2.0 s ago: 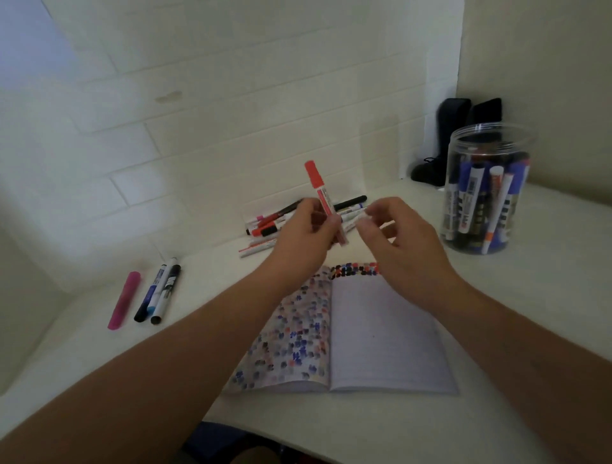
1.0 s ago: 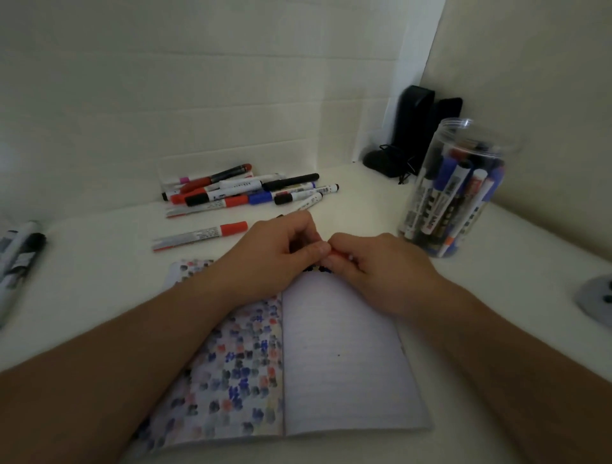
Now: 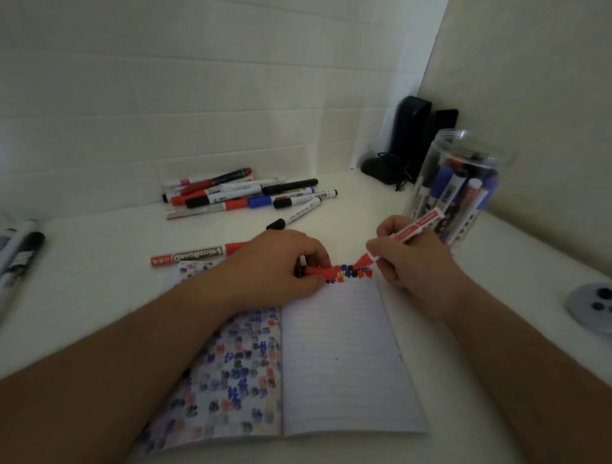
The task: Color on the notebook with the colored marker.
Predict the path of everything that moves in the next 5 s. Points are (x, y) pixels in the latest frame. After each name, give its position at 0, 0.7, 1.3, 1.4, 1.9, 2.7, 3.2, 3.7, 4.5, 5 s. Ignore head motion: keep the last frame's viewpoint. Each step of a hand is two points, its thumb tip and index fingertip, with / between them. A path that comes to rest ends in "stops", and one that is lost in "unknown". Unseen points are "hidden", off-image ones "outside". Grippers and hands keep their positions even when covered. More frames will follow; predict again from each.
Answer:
slim red and white marker: (400, 237) (400, 247) (395, 249) (396, 248) (395, 248) (396, 247) (403, 239) (382, 242) (361, 230) (539, 95)
small red marker cap: (322, 273) (322, 273) (320, 272) (321, 273) (321, 272) (321, 273) (320, 252) (332, 249) (315, 236) (490, 130)
left hand: (327, 276)/(333, 264) (328, 277)/(334, 265) (328, 276)/(334, 265) (328, 277)/(333, 266) (328, 276)/(334, 265) (327, 276)/(334, 266) (323, 253)/(334, 240) (327, 248)/(338, 238) (318, 239)/(329, 227) (328, 248)/(337, 229)
right hand: (369, 245)/(383, 248) (360, 257)/(378, 262) (360, 262)/(377, 264) (362, 261)/(379, 263) (360, 263)/(377, 265) (361, 260)/(378, 263) (364, 236)/(381, 242) (360, 230)/(356, 242) (370, 216)/(369, 225) (569, 56)/(610, 15)

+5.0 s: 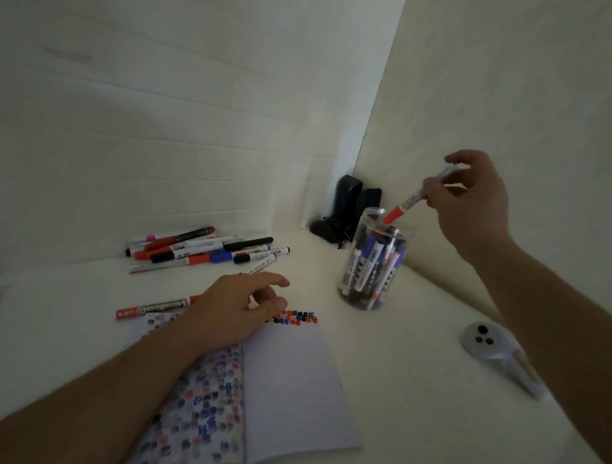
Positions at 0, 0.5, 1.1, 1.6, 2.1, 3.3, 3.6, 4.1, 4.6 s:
slim red and white marker: (419, 196) (406, 210) (380, 276) stops
red whiteboard marker: (158, 308) (158, 308) (158, 308) (158, 308) (187, 281) (282, 303) (279, 311) (290, 311) (358, 282)
small red marker cap: (393, 215) (388, 236) (370, 297) (367, 298) (367, 298) (367, 298) (367, 298) (367, 298) hidden
red marker cap: hidden hidden hidden hidden (204, 278) (274, 301) (272, 311) (275, 310) (273, 322)
left hand: (284, 298)/(291, 282) (280, 293)/(289, 281) (279, 293)/(288, 284) (256, 283)/(264, 273) (194, 281)/(191, 279) (274, 303)/(277, 295) (271, 314)/(275, 307) (272, 314)/(273, 304) (271, 326)/(273, 316)
right hand: (431, 177)/(447, 159) (416, 188)/(422, 166) (385, 223)/(388, 248) (407, 224)/(394, 221) (237, 353)/(222, 324) (280, 302)/(284, 314) (276, 311)/(278, 316) (273, 315)/(282, 304) (329, 277)/(334, 284)

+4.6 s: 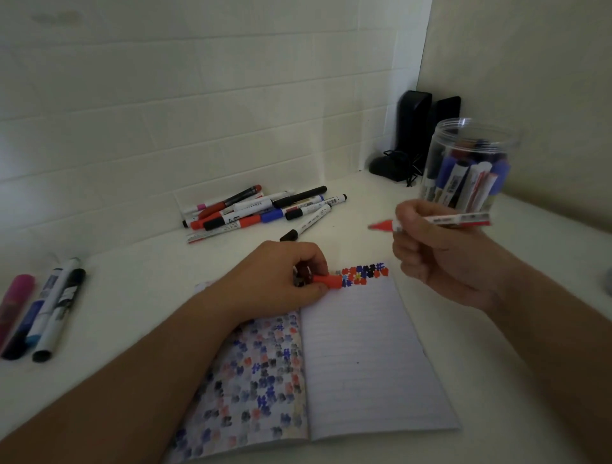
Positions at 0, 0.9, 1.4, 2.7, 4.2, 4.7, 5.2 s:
red whiteboard marker: (432, 222) (400, 243) (401, 245) (403, 243) (353, 256) (355, 272) hidden
red marker cap: (328, 281) (331, 284) (331, 283) (331, 283) (335, 257) (331, 271) (367, 211)
left hand: (328, 285)/(329, 274) (331, 284)/(336, 270) (333, 285)/(335, 273) (334, 284)/(336, 273) (325, 261)/(324, 253) (325, 278)/(317, 271) (320, 232)/(329, 214)
right hand: (392, 221)/(398, 229) (378, 256)/(398, 257) (378, 259)/(401, 257) (378, 259)/(401, 258) (370, 260)/(361, 253) (341, 275)/(340, 274) (366, 230)/(350, 176)

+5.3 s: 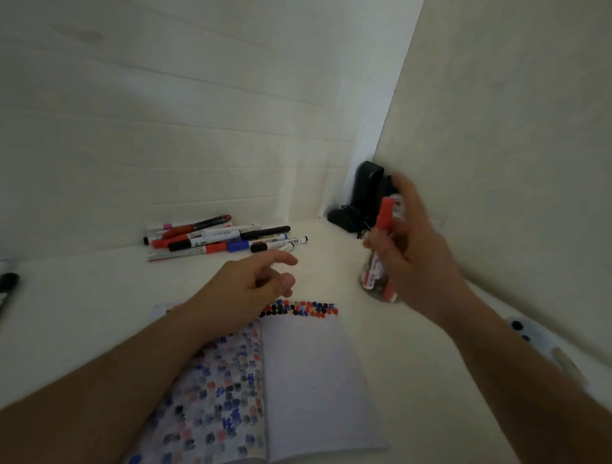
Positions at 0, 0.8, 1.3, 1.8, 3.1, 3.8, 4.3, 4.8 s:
red whiteboard marker: (377, 244) (423, 199) (398, 247) (400, 250) (396, 252) (396, 268) (399, 264) (402, 258)
black and white whiteboard marker: (283, 249) (283, 249) (283, 249) (277, 257) (279, 261) (281, 263) (303, 270) (307, 286)
red marker cap: (385, 213) (443, 166) (408, 228) (410, 229) (403, 229) (405, 249) stops
black marker cap: hidden hidden hidden (264, 269) (261, 273) (262, 274) (269, 263) (294, 282)
left hand: (292, 273)/(300, 259) (288, 273)/(301, 271) (284, 281)/(293, 279) (267, 281)/(272, 276) (266, 281)/(270, 275) (267, 281)/(270, 275) (276, 267)/(269, 268) (284, 276)/(292, 271)
right hand: (376, 231)/(397, 173) (428, 175)/(441, 151) (411, 201)/(409, 217) (408, 198)/(426, 215) (401, 211)/(412, 216) (399, 219)/(409, 233) (360, 241)/(359, 237) (292, 288)/(292, 282)

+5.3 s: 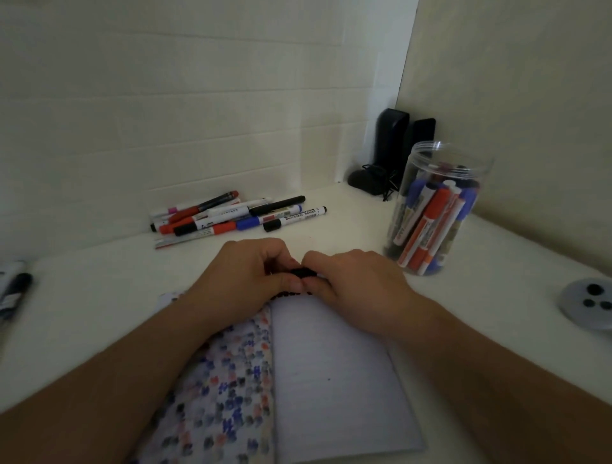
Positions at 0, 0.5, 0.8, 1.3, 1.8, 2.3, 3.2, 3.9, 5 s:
black and white whiteboard marker: (312, 274) (428, 211) (409, 252) (395, 254) (391, 255) (391, 254) (392, 253) (386, 259) (345, 266)
black marker cap: (301, 273) (309, 300) (312, 306) (314, 305) (314, 304) (314, 304) (313, 305) (312, 272) (298, 256)
left hand: (303, 283)/(297, 276) (317, 307)/(314, 292) (318, 310)/(318, 296) (317, 309)/(317, 295) (318, 309)/(317, 294) (318, 309)/(318, 294) (318, 309)/(318, 295) (310, 274)/(315, 265) (299, 261)/(305, 251)
right hand: (300, 276)/(312, 270) (393, 232)/(383, 202) (356, 264)/(376, 265) (359, 273)/(378, 273) (356, 274)/(379, 274) (354, 275)/(378, 273) (356, 276)/(380, 274) (386, 242)/(365, 257) (349, 270)/(340, 266)

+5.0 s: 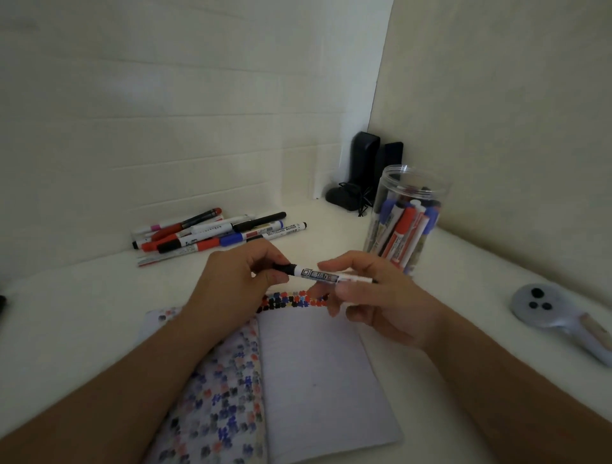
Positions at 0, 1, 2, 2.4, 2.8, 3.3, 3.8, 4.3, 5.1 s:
black and white whiteboard marker: (327, 276) (416, 143) hidden hidden hidden hidden hidden hidden hidden
black marker cap: (284, 269) (437, 107) hidden hidden hidden hidden hidden hidden hidden
left hand: (284, 273)/(290, 264) (293, 271)/(300, 251) (291, 271)/(302, 260) (292, 270)/(302, 260) (293, 273)/(302, 260) (293, 275)/(301, 261) (293, 275)/(302, 263) (294, 277)/(302, 263) (292, 284)/(301, 264)
right hand: (331, 281)/(322, 277) (415, 136)/(428, 93) (376, 159)/(415, 195) (383, 166)/(427, 197) (430, 202)/(417, 191) (420, 209)/(424, 201) (388, 201)/(423, 213) (386, 209)/(408, 205) (389, 220)/(413, 194)

